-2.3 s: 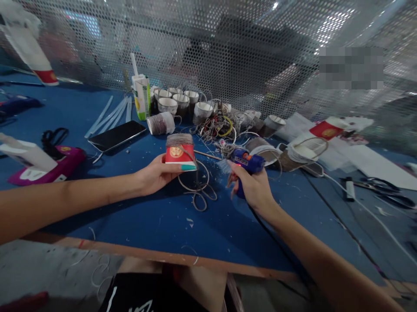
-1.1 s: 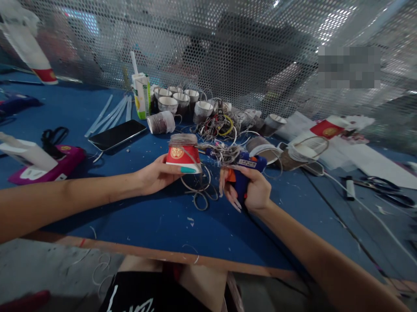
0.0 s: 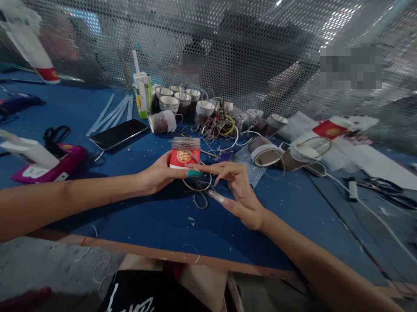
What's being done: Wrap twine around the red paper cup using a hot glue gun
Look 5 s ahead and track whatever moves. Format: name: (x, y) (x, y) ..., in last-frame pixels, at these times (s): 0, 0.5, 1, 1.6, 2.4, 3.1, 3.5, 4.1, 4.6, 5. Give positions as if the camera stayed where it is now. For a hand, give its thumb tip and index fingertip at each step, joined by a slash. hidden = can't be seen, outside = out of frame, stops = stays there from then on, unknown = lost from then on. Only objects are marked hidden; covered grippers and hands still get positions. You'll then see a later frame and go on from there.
blue hot glue gun: (220, 171) (220, 171) (220, 171) (220, 171) (220, 171) (220, 171) (226, 170) (258, 154) (256, 173) (256, 174)
left hand: (195, 173)/(190, 154) (195, 177)/(190, 154) (194, 180)/(194, 159) (194, 189)/(199, 165) (188, 180)/(198, 163) (188, 180)/(198, 162) (187, 172)/(195, 159) (189, 174)/(192, 161) (191, 173)/(195, 161) (194, 175)/(198, 163)
right hand: (218, 195)/(220, 184) (250, 163)/(249, 166) (232, 173)/(232, 175) (225, 185)/(224, 182) (233, 179)/(231, 182) (251, 182)/(232, 183) (226, 177)/(234, 164) (247, 159)/(245, 165) (233, 172)/(228, 188) (228, 172)/(231, 194)

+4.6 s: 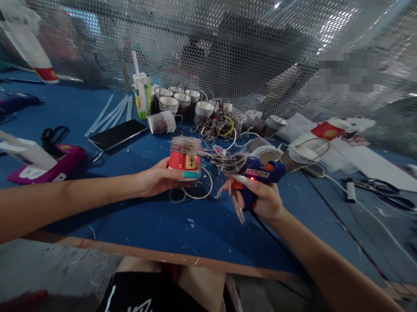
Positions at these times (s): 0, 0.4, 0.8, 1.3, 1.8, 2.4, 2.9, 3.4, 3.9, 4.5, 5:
blue hot glue gun: (255, 174) (255, 175) (255, 175) (256, 173) (250, 165) (225, 184) stops
left hand: (190, 174)/(195, 162) (194, 176)/(197, 164) (193, 175)/(197, 163) (189, 172)/(196, 162) (185, 169)/(191, 161) (193, 172)/(194, 159) (189, 182)/(195, 164) (192, 183)/(198, 167) (191, 175)/(196, 159) (190, 181)/(201, 164) (191, 187)/(199, 166)
right hand: (233, 174)/(228, 189) (228, 173)/(230, 195) (228, 173)/(231, 196) (228, 171)/(237, 197) (226, 162)/(234, 179) (225, 198)/(225, 180) (230, 187)/(230, 180) (222, 195)/(222, 191) (243, 181)/(239, 181) (238, 185)/(236, 187) (224, 194)/(222, 195)

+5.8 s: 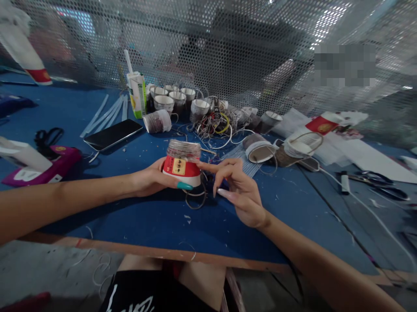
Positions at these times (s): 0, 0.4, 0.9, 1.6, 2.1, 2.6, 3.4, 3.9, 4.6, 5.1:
red paper cup wrapped with twine: (182, 162) (183, 162) (185, 159) (185, 161) (182, 154) (176, 148) (180, 155) stops
blue hot glue gun: (218, 183) (218, 183) (218, 183) (218, 183) (218, 183) (220, 181) (256, 160) (246, 168) stops
left hand: (185, 187)/(196, 167) (180, 183)/(196, 164) (173, 179)/(194, 165) (171, 176)/(194, 165) (173, 169)/(191, 158) (176, 161)/(185, 153) (181, 168)/(188, 156) (187, 174)/(192, 158) (188, 175)/(193, 159) (182, 172)/(192, 158)
right hand: (219, 189)/(217, 189) (223, 188)/(220, 190) (232, 178)/(229, 182) (238, 180)/(235, 182) (242, 165)/(241, 163) (227, 196)/(228, 182) (236, 158)/(231, 172) (213, 169)/(224, 191) (214, 174)/(233, 196) (218, 174)/(236, 196)

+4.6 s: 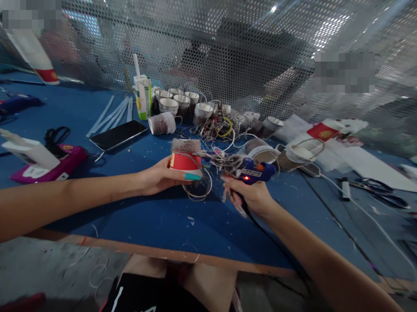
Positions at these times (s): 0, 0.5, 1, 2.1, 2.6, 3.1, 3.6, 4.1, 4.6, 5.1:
blue hot glue gun: (251, 172) (252, 171) (252, 171) (239, 164) (213, 165) stops
left hand: (193, 177)/(198, 161) (188, 174)/(196, 160) (189, 176)/(195, 162) (191, 174)/(192, 161) (192, 178)/(196, 162) (195, 184)/(196, 162) (196, 188)/(194, 162) stops
right hand: (218, 176)/(236, 199) (222, 177)/(239, 199) (222, 178)/(239, 199) (222, 167)/(232, 169) (221, 195)/(223, 164) (229, 183)/(225, 180) (216, 199)/(221, 197) (217, 200)/(222, 198) (217, 198)/(222, 197) (238, 181)/(239, 192)

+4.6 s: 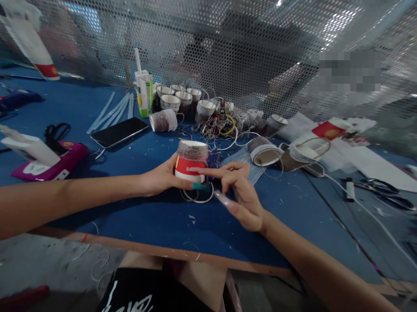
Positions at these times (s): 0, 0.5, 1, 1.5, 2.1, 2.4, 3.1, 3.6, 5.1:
red paper cup wrapped with twine: (191, 161) (190, 160) (189, 161) (191, 161) (189, 163) (187, 159) (187, 155) stops
blue hot glue gun: (215, 163) (215, 163) (215, 163) (215, 163) (215, 163) (223, 172) (262, 154) (255, 168) (255, 166)
left hand: (198, 187)/(196, 159) (198, 187)/(198, 160) (188, 188)/(202, 167) (191, 188)/(202, 163) (193, 185)/(202, 166) (193, 180)/(198, 161) (190, 170)/(195, 157) (192, 168)/(195, 159) (188, 164)/(192, 158)
right hand: (219, 197)/(225, 196) (241, 181)/(242, 192) (250, 163)/(246, 178) (230, 182)/(233, 186) (256, 159)/(253, 171) (219, 179)/(225, 164) (246, 154)/(236, 162) (223, 172)/(226, 192) (222, 174)/(236, 193)

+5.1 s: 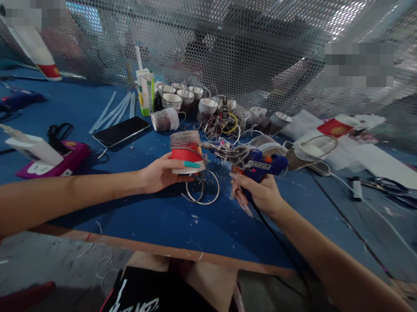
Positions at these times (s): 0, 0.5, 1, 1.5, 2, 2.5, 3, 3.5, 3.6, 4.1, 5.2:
red paper cup wrapped with twine: (186, 153) (187, 153) (190, 156) (187, 154) (188, 152) (191, 156) (192, 158) (192, 159) (192, 159) (190, 161) (185, 152)
blue hot glue gun: (259, 165) (259, 162) (252, 168) (253, 163) (230, 160) (223, 172) stops
left hand: (190, 163)/(195, 157) (191, 165)/(195, 158) (192, 170)/(199, 161) (183, 166)/(194, 159) (191, 170)/(196, 157) (194, 177)/(199, 160) (193, 181)/(201, 162) (195, 185)/(201, 162) (194, 184)/(201, 161) (195, 183)/(203, 165) (195, 172)/(194, 151)
right hand: (225, 173)/(239, 192) (227, 168)/(239, 185) (224, 174)/(230, 198) (227, 170)/(234, 190) (222, 169)/(235, 159) (225, 197)/(221, 181) (252, 170)/(245, 167) (240, 182)/(231, 181) (241, 182)/(233, 185) (232, 192)/(223, 188) (222, 183)/(224, 169)

